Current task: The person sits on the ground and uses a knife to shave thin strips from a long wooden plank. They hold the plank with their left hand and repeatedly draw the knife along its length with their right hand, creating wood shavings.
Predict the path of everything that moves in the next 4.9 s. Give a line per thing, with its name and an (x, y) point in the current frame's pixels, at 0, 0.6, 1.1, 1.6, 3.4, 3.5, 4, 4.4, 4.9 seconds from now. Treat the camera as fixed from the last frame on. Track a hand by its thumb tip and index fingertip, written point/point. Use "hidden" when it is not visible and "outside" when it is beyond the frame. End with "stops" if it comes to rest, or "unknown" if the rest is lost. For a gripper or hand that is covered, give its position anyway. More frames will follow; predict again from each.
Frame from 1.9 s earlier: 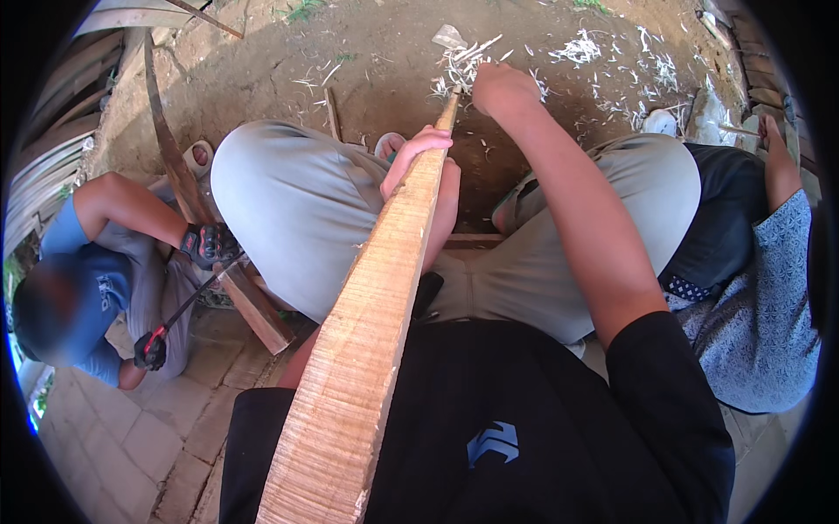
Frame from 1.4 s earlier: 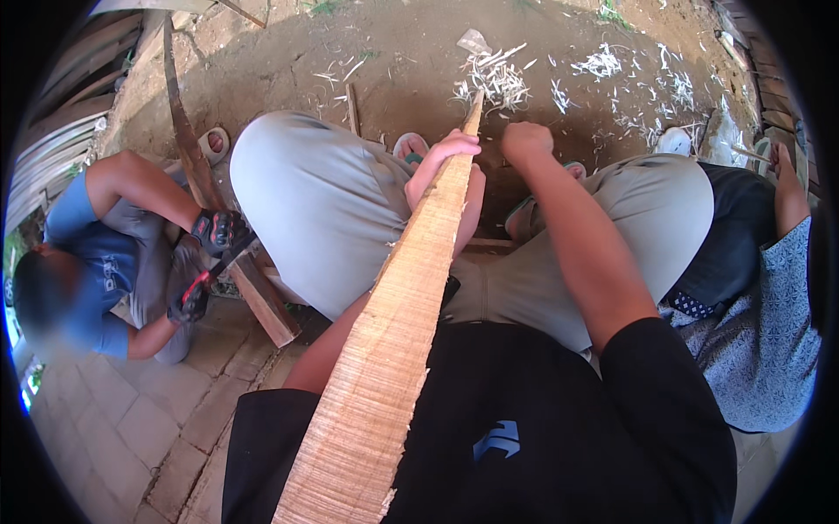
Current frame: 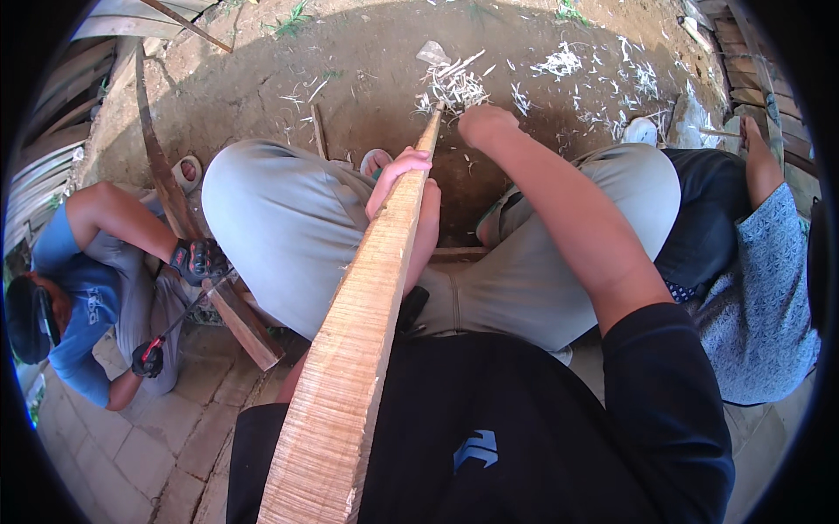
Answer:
right hand: (474, 128)/(476, 128) (480, 129)/(478, 127) (496, 116)/(493, 116) (478, 125)/(479, 124) (494, 118)/(494, 118) (495, 117)/(495, 118) (482, 122)/(482, 123) (485, 119)/(486, 117) (490, 118)/(487, 116)

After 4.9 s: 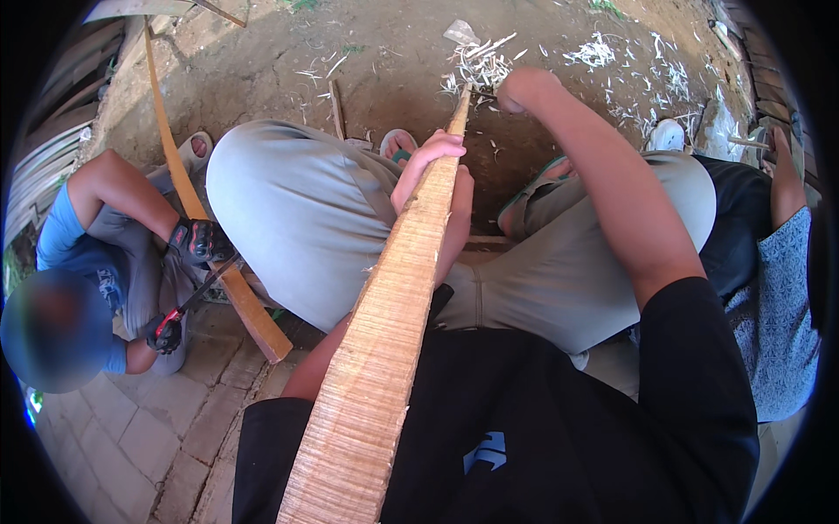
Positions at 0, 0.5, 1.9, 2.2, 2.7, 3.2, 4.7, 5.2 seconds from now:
long tapered wooden plank: (391, 309) (383, 310) (388, 301) (383, 297) stops
right hand: (522, 105)/(518, 102) (508, 110)/(509, 109) (515, 98)/(515, 97) (505, 112)/(505, 110) (505, 123)/(507, 115) (507, 108)/(506, 107) (511, 106)/(508, 103) (504, 116)/(504, 113)

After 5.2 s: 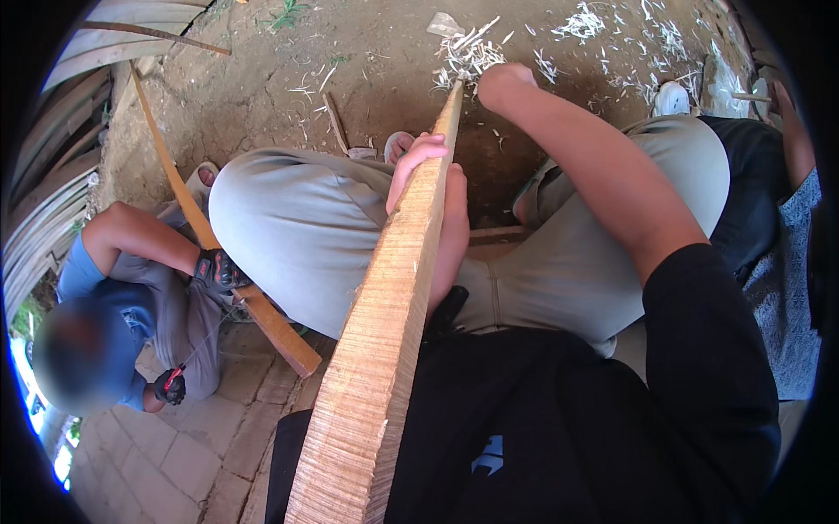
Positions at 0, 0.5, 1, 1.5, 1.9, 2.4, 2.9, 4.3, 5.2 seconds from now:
long tapered wooden plank: (391, 307) (378, 308) (389, 299) (382, 310) (363, 313) (361, 309) (361, 306) (355, 312) (368, 296)
curved-blade knife: (472, 85) (477, 83) (479, 80) (478, 94) (479, 113) (475, 106) (469, 105) (463, 99) (465, 88)
right hand: (501, 103)/(500, 100) (503, 106)/(503, 96) (497, 92)/(498, 89) (497, 111)/(498, 108) (498, 143)/(495, 146) (487, 137)/(486, 130) (481, 134)/(479, 140) (476, 118)/(476, 117) (475, 106)/(476, 104)

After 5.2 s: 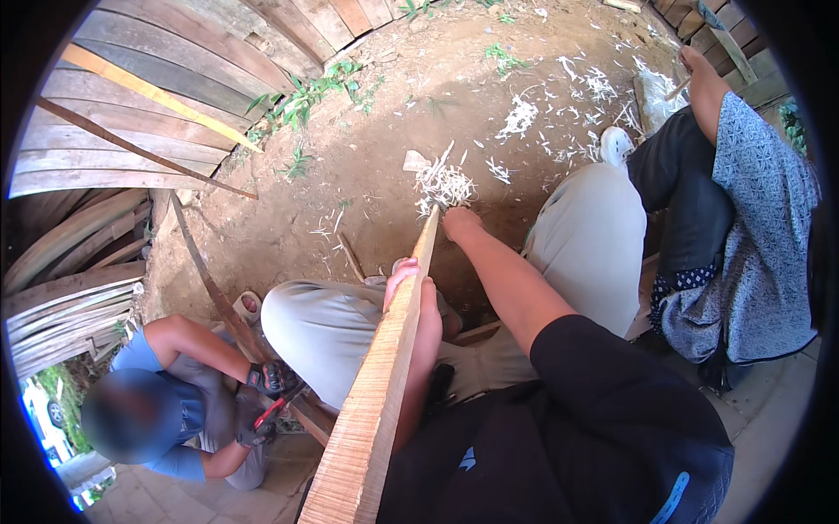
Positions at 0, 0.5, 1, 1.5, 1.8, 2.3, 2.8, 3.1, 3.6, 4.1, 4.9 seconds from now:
long tapered wooden plank: (379, 377) (380, 379) (381, 378) (380, 371) (377, 374) (371, 375) (361, 375) (358, 374) (372, 380) (377, 383) (383, 384)
curved-blade knife: (444, 210) (443, 221) stops
left hand: (428, 279)/(417, 266) (428, 278)/(419, 266) (427, 278)/(416, 264) (426, 279)/(416, 263) (425, 279)/(413, 263) (420, 278)/(407, 263) (419, 276)/(401, 262) (419, 277)/(404, 263) (425, 277)/(413, 265) stops
right hand: (455, 223)/(457, 220) (469, 236)/(468, 238) (461, 250)/(461, 247) (461, 240)/(460, 238) (461, 254)/(463, 261) (465, 257)/(464, 252) (455, 251)/(457, 246) (454, 248)/(455, 243) (457, 253)/(458, 253) (462, 250)/(465, 255) (462, 234)/(465, 231)

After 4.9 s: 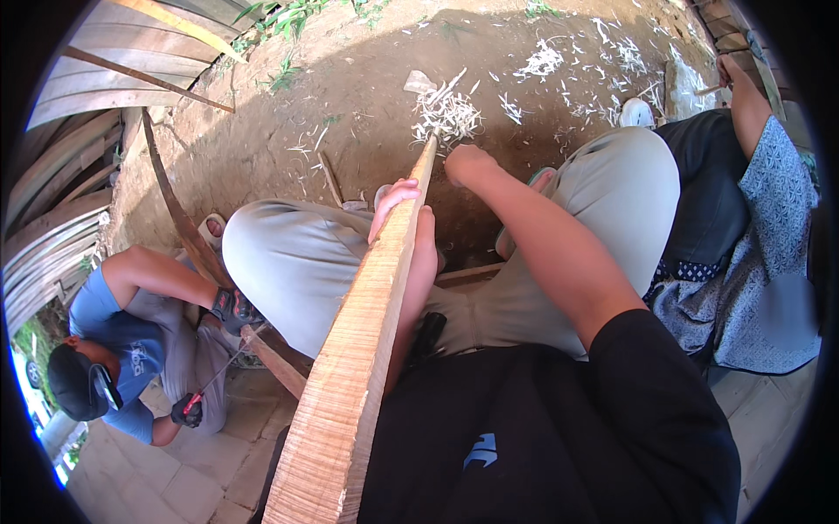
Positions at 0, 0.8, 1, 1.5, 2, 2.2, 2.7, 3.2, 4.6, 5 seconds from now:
long tapered wooden plank: (363, 333) (427, 336) (426, 334) (423, 336) (421, 334) (420, 335) (410, 340) (419, 336) (387, 332) (386, 332)
curved-blade knife: (442, 156) (454, 130) (459, 128) (459, 132) (458, 138) (456, 138) (456, 140) (447, 138) stops
left hand: (427, 208)/(418, 191) (444, 211)/(444, 196) (443, 208)/(441, 194) (438, 212)/(434, 192) (438, 204)/(434, 192) (440, 208)/(437, 195) (443, 206)/(437, 198) (434, 215)/(435, 198) stops
right hand: (461, 169)/(463, 165) (473, 122)/(496, 127) (492, 124)/(499, 129) (494, 124)/(501, 131) (488, 140)/(489, 139) (482, 139)/(484, 139) (478, 144)/(481, 142) (455, 137)/(468, 139) stops

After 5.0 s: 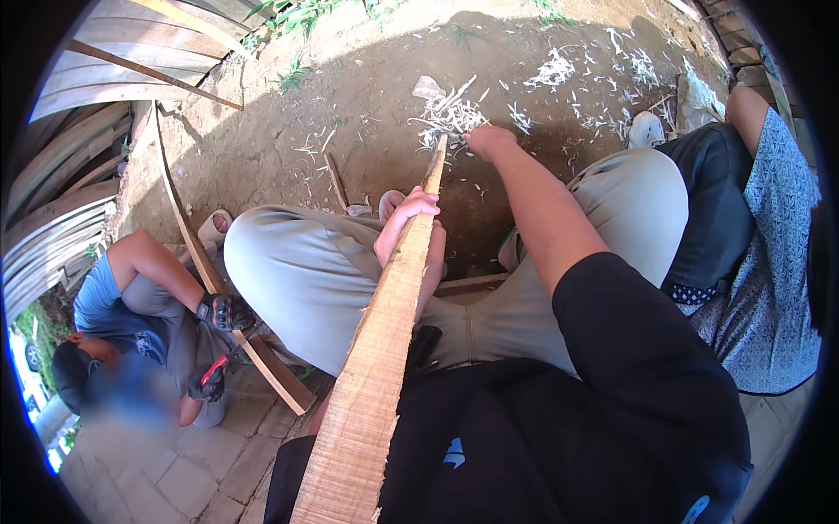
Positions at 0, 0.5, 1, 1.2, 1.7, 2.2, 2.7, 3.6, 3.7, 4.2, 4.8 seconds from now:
long tapered wooden plank: (383, 341) (365, 341) (362, 336) (365, 343) (378, 349) (377, 349) (374, 349) (367, 344) stops
curved-blade knife: (459, 140) (433, 72) (431, 81) (414, 75) (378, 46) (362, 35) (373, 33) (436, 119) (435, 123) (432, 132) (432, 131)
right hand: (465, 137)/(477, 140) (436, 65)/(465, 71) (444, 85)/(458, 83) (428, 79)/(451, 73) (396, 53)/(415, 38) (381, 45)/(397, 16) (388, 46)/(403, 19) (460, 141)/(466, 143) (466, 143)/(470, 144) (468, 149)/(447, 149) (459, 148)/(456, 154)

